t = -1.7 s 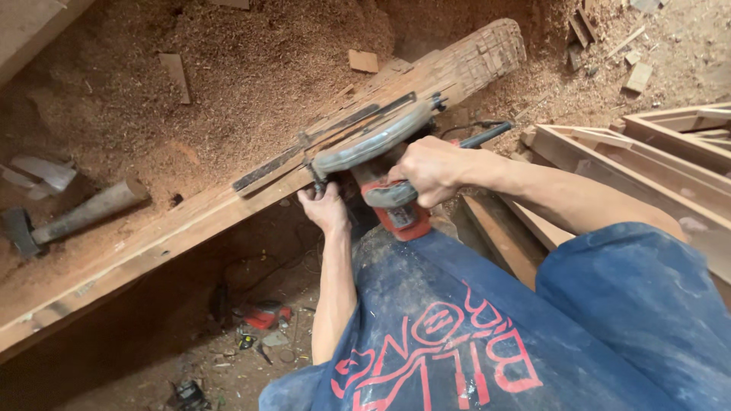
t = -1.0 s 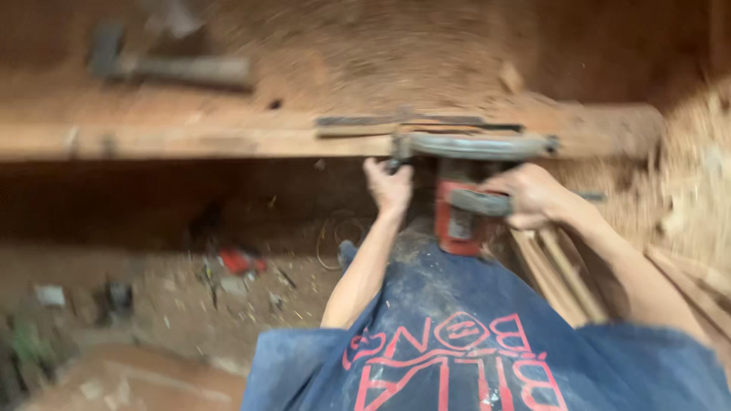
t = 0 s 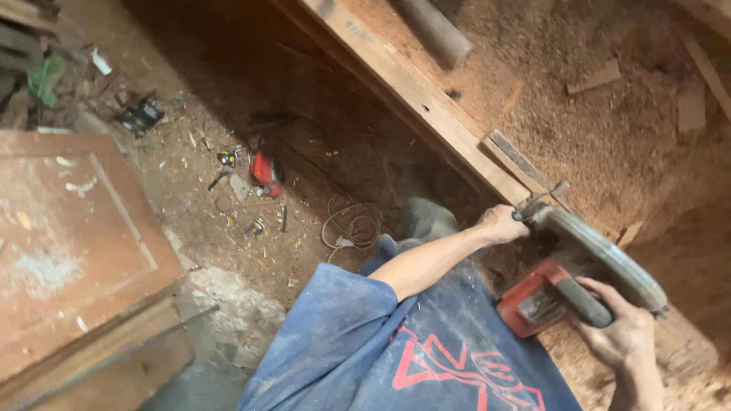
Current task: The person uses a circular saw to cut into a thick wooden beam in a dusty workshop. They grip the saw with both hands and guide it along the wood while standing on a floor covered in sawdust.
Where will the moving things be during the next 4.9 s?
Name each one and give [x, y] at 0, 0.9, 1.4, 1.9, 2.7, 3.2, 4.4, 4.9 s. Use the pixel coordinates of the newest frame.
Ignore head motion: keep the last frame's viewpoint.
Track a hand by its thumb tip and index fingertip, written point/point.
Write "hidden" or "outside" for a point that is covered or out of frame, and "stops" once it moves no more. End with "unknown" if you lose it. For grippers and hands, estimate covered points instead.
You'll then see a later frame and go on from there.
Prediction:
red and grey circular saw: [568, 267] [554, 264] [548, 258] [536, 251] [526, 240] [520, 237] [511, 216] [504, 210]
left hand: [527, 233]/[517, 231] [512, 228]/[505, 224] [504, 220]/[498, 217] [492, 211]/[484, 208] [478, 198]/[479, 197] [481, 193]/[481, 186] [473, 182]/[467, 171] [469, 178]/[465, 176]
right hand: [566, 308]/[582, 279] [553, 306]/[569, 284] [545, 296]/[559, 272] [536, 288]/[550, 263] [523, 269]/[536, 249] [517, 270]/[531, 242] [501, 247]/[520, 226] [494, 243]/[513, 220]

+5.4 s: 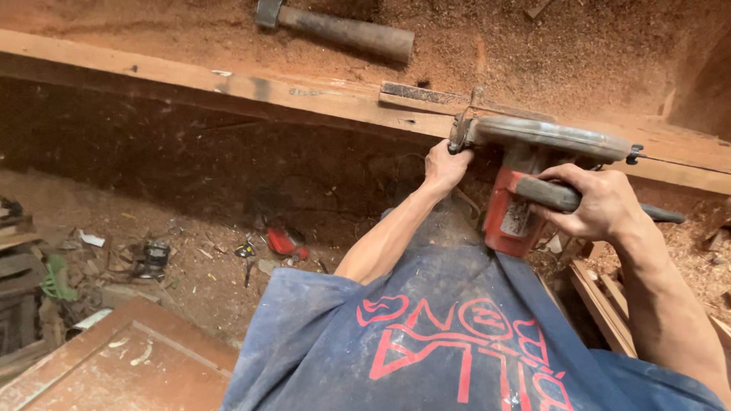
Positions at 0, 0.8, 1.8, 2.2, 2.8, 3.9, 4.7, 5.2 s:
red and grey circular saw: [528, 169] [504, 165] [481, 164] [472, 160] [460, 158] [455, 157] [430, 153] [417, 153]
left hand: [470, 152]/[463, 152] [454, 149]/[448, 150] [428, 146]/[420, 142] [418, 143]/[409, 141] [407, 142]/[397, 135] [413, 143]/[408, 143] [390, 140]/[384, 140] [376, 140]/[371, 137]
right hand: [538, 208]/[542, 177] [518, 206]/[522, 174] [491, 198]/[491, 172] [483, 202]/[479, 170] [470, 198]/[463, 165] [467, 196]/[469, 162] [433, 187]/[432, 155] [412, 183]/[412, 155]

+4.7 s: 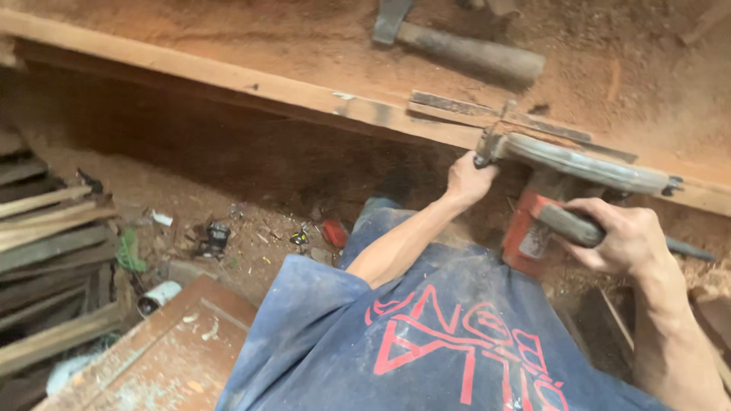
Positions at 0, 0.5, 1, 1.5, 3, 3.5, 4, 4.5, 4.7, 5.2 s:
red and grey circular saw: [551, 192] [541, 193] [538, 191] [521, 186] [489, 175] [477, 172] [467, 171] [458, 169] [460, 172] [447, 170]
left hand: [495, 167]/[485, 164] [483, 168]/[473, 161] [479, 167]/[472, 164] [463, 161]/[457, 160] [437, 153]/[425, 144] [429, 152]/[424, 149] [422, 150]/[416, 148] [415, 149]/[405, 144] [414, 150]/[407, 148] [399, 146]/[389, 137]
right hand: [564, 236]/[568, 204] [549, 236]/[554, 207] [544, 233]/[547, 207] [525, 231]/[525, 198] [487, 216]/[490, 189] [476, 215]/[475, 188] [465, 209]/[468, 185] [457, 209]/[458, 181] [458, 214]/[456, 180] [442, 209]/[438, 181]

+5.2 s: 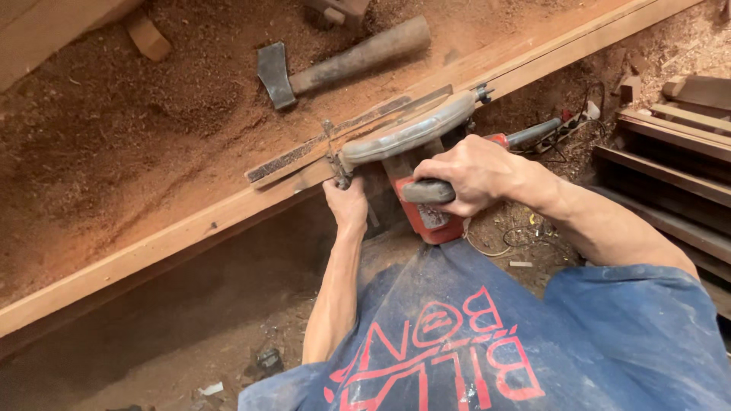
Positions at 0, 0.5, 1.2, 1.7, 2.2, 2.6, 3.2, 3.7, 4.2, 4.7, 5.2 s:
red and grey circular saw: [413, 164] [404, 163] [406, 151] [403, 155] [390, 166] [382, 167] [371, 175] [360, 180] [355, 182] [343, 189] [340, 190]
left hand: [358, 175]/[344, 174] [350, 176]/[342, 176] [361, 165]/[360, 169] [366, 165]/[367, 168] [353, 172]/[352, 177] [346, 174]/[346, 181] [334, 179]/[335, 182] [324, 184]/[327, 188] [319, 185]/[320, 187] [311, 191]/[311, 193] [303, 198]/[300, 202]
right hand: [439, 199]/[417, 180] [426, 200]/[405, 181] [432, 190]/[411, 163] [428, 190]/[412, 165] [411, 200]/[394, 178] [402, 206]/[385, 183] [386, 214]/[371, 192] [375, 218]/[360, 198] [369, 221]/[353, 200] [354, 228]/[338, 206] [344, 236]/[325, 212]

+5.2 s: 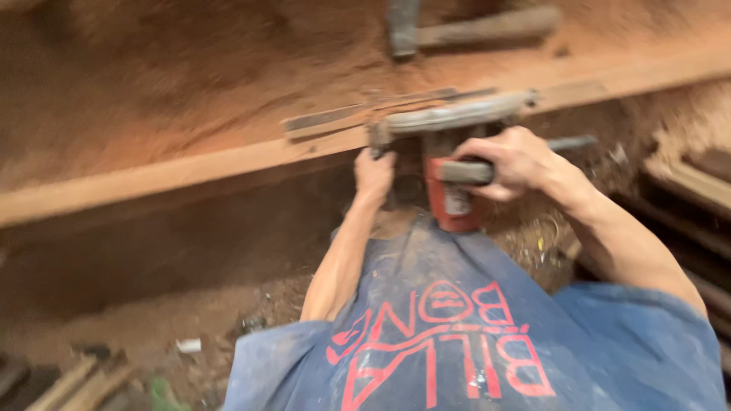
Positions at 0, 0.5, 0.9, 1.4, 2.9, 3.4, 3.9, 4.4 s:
red and grey circular saw: [452, 148] [436, 151] [426, 153] [414, 154] [382, 161] [371, 164] [357, 166] [348, 167]
left hand: [392, 155]/[386, 159] [376, 156]/[374, 158] [367, 158]/[366, 161] [358, 159]/[356, 162] [329, 163]/[326, 166] [320, 165]/[316, 166] [311, 167]/[310, 170] [303, 168]/[293, 169]
right hand: [469, 186]/[459, 158] [458, 187]/[446, 164] [444, 190]/[433, 166] [428, 193]/[418, 168] [388, 199]/[375, 177] [373, 206]/[361, 179] [356, 209]/[348, 183] [345, 211]/[335, 186]

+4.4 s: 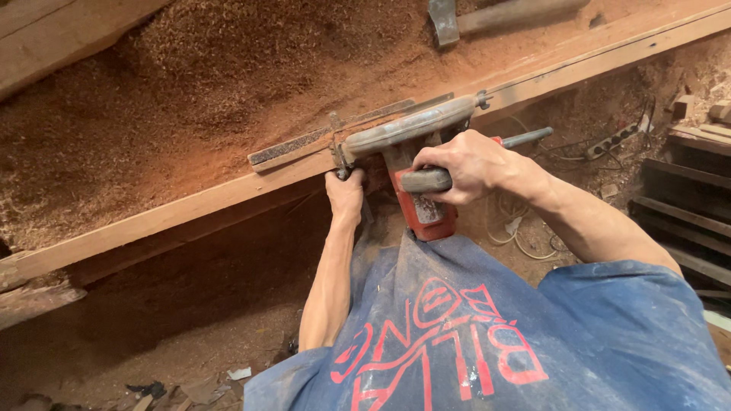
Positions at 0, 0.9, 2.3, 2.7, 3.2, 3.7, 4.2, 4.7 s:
red and grey circular saw: [412, 158] [403, 159] [373, 173] [364, 178] [357, 181] [347, 190] [333, 194] [318, 199]
left hand: [359, 169]/[347, 173] [361, 164]/[354, 169] [335, 178]/[331, 179] [326, 181]/[323, 181] [317, 187]/[312, 186] [299, 196]/[300, 194] [288, 200]/[290, 195] [274, 204]/[275, 198]
right hand: [428, 195]/[416, 172] [422, 194]/[408, 169] [390, 206]/[376, 183] [382, 210]/[366, 187] [369, 218]/[348, 196] [351, 228]/[336, 207] [341, 236]/[319, 214] [327, 242]/[302, 221]

